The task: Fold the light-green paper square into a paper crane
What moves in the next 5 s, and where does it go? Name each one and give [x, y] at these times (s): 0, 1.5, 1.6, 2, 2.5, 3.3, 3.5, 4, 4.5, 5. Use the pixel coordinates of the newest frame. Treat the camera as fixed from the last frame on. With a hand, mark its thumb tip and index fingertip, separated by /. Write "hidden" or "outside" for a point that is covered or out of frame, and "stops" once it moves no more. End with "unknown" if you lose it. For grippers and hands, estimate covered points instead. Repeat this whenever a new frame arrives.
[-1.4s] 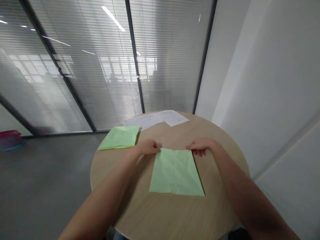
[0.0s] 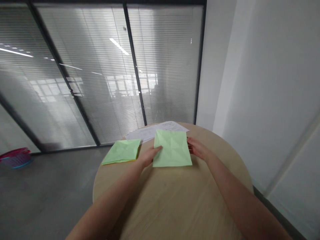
light-green paper square: [172, 148] [171, 156] [171, 155] [171, 156] [173, 163] [167, 148] [166, 148] [168, 147] [172, 142] [172, 146]
left hand: [163, 147]/[165, 149] [155, 153]/[158, 150] [154, 152]/[158, 149] [158, 153]/[160, 150] [165, 160]/[167, 159] [162, 149]/[164, 149] [161, 149]/[161, 149] [164, 150]/[164, 149] [166, 146]/[165, 145] [168, 154]/[167, 155]
right hand: [185, 140]/[182, 140] [186, 149]/[184, 147] [185, 147]/[183, 145] [182, 150]/[181, 142] [182, 152]/[178, 147] [183, 143]/[179, 145] [178, 150]/[175, 148] [172, 146]/[174, 150] [174, 149]/[174, 150] [174, 155]/[173, 154]

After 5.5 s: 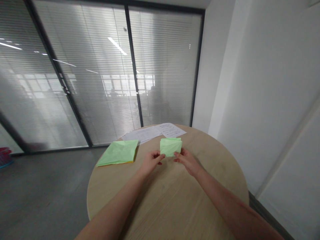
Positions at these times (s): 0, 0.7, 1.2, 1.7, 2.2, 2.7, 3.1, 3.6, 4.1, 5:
light-green paper square: [170, 147] [171, 150] [171, 151] [170, 150] [171, 149] [170, 148] [168, 158] [165, 163] [165, 169] [163, 164]
left hand: [166, 155]/[165, 158] [166, 156]/[166, 160] [165, 155]/[165, 156] [164, 155]/[163, 150] [161, 157]/[164, 155] [160, 149]/[163, 150] [163, 157]/[162, 149] [162, 156]/[162, 152] [163, 160]/[165, 153] [160, 156]/[161, 158]
right hand: [174, 154]/[173, 150] [175, 153]/[174, 148] [174, 155]/[173, 150] [174, 154]/[183, 141] [176, 156]/[176, 145] [180, 149]/[177, 147] [176, 151]/[173, 153] [173, 156]/[171, 152] [174, 158]/[171, 153] [176, 158]/[174, 158]

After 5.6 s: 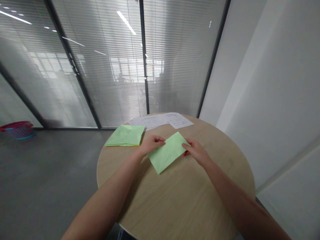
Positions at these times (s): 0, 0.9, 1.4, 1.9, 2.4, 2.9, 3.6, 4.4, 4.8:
light-green paper square: [169, 152] [178, 150] [176, 147] [174, 145] [173, 141] [173, 146] [169, 160] [176, 148] [177, 146]
left hand: [166, 144]/[167, 145] [169, 143]/[169, 137] [171, 149]/[168, 134] [165, 139]/[162, 133] [161, 138]/[163, 139] [156, 137]/[159, 138] [169, 146]/[171, 148] [162, 139]/[160, 144] [160, 135]/[160, 136]
right hand: [181, 145]/[178, 141] [179, 144]/[178, 144] [177, 147]/[176, 143] [181, 145]/[179, 139] [183, 143]/[182, 140] [189, 142]/[188, 140] [178, 151]/[175, 146] [187, 139]/[188, 134] [187, 139]/[188, 136]

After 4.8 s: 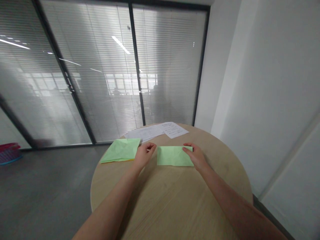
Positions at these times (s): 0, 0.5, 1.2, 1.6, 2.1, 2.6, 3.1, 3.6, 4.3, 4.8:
light-green paper square: [174, 156] [174, 152] [172, 150] [168, 150] [166, 149] [168, 152] [169, 156] [170, 159] [171, 154] [168, 153]
left hand: [156, 147]/[156, 148] [161, 149]/[162, 149] [160, 148]/[160, 149] [160, 150]/[161, 149] [160, 149]/[160, 149] [159, 150]/[160, 149] [165, 154]/[166, 147] [167, 158]/[170, 159] [161, 151]/[164, 153] [158, 148]/[161, 149]
right hand: [183, 148]/[184, 145] [184, 146]/[185, 143] [181, 152]/[183, 146] [177, 155]/[177, 150] [177, 154]/[174, 150] [176, 155]/[175, 150] [176, 157]/[174, 157] [174, 159]/[172, 159] [183, 151]/[181, 152] [185, 148]/[183, 148]

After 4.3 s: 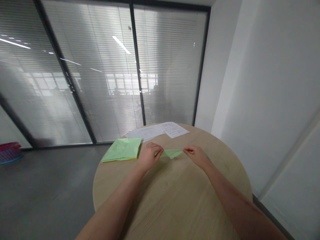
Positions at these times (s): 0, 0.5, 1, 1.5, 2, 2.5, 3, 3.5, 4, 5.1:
light-green paper square: [171, 153] [169, 153] [171, 160] [169, 154] [172, 144] [173, 150] [173, 152] [174, 153] [173, 151] [171, 154]
left hand: [163, 151]/[165, 153] [159, 147]/[162, 148] [165, 153]/[167, 154] [161, 148]/[160, 143] [161, 147]/[160, 147] [164, 150]/[163, 152] [164, 150]/[165, 152] [163, 150]/[161, 144] [173, 160]/[176, 157] [165, 151]/[166, 154]
right hand: [183, 150]/[182, 152] [186, 147]/[184, 148] [176, 158]/[174, 157] [178, 155]/[178, 156] [182, 151]/[181, 150] [178, 155]/[175, 152] [177, 155]/[174, 154] [178, 155]/[177, 153] [178, 153]/[175, 153] [178, 152]/[177, 144]

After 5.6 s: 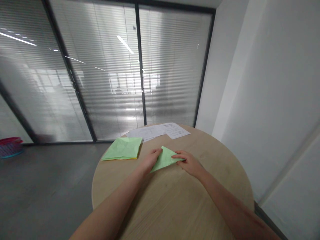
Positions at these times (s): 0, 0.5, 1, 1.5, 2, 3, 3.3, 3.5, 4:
light-green paper square: [166, 158] [168, 161] [169, 165] [162, 158] [166, 165] [171, 156] stops
left hand: [163, 148]/[164, 153] [167, 155]/[168, 158] [168, 154]/[169, 159] [160, 146]/[160, 150] [166, 152]/[167, 155] [164, 151]/[161, 151] [165, 152]/[163, 151] stops
right hand: [179, 163]/[171, 158] [176, 158]/[174, 157] [175, 162]/[175, 163] [180, 160]/[180, 162] [175, 158]/[174, 161] [177, 157]/[174, 152] [176, 157]/[173, 154] stops

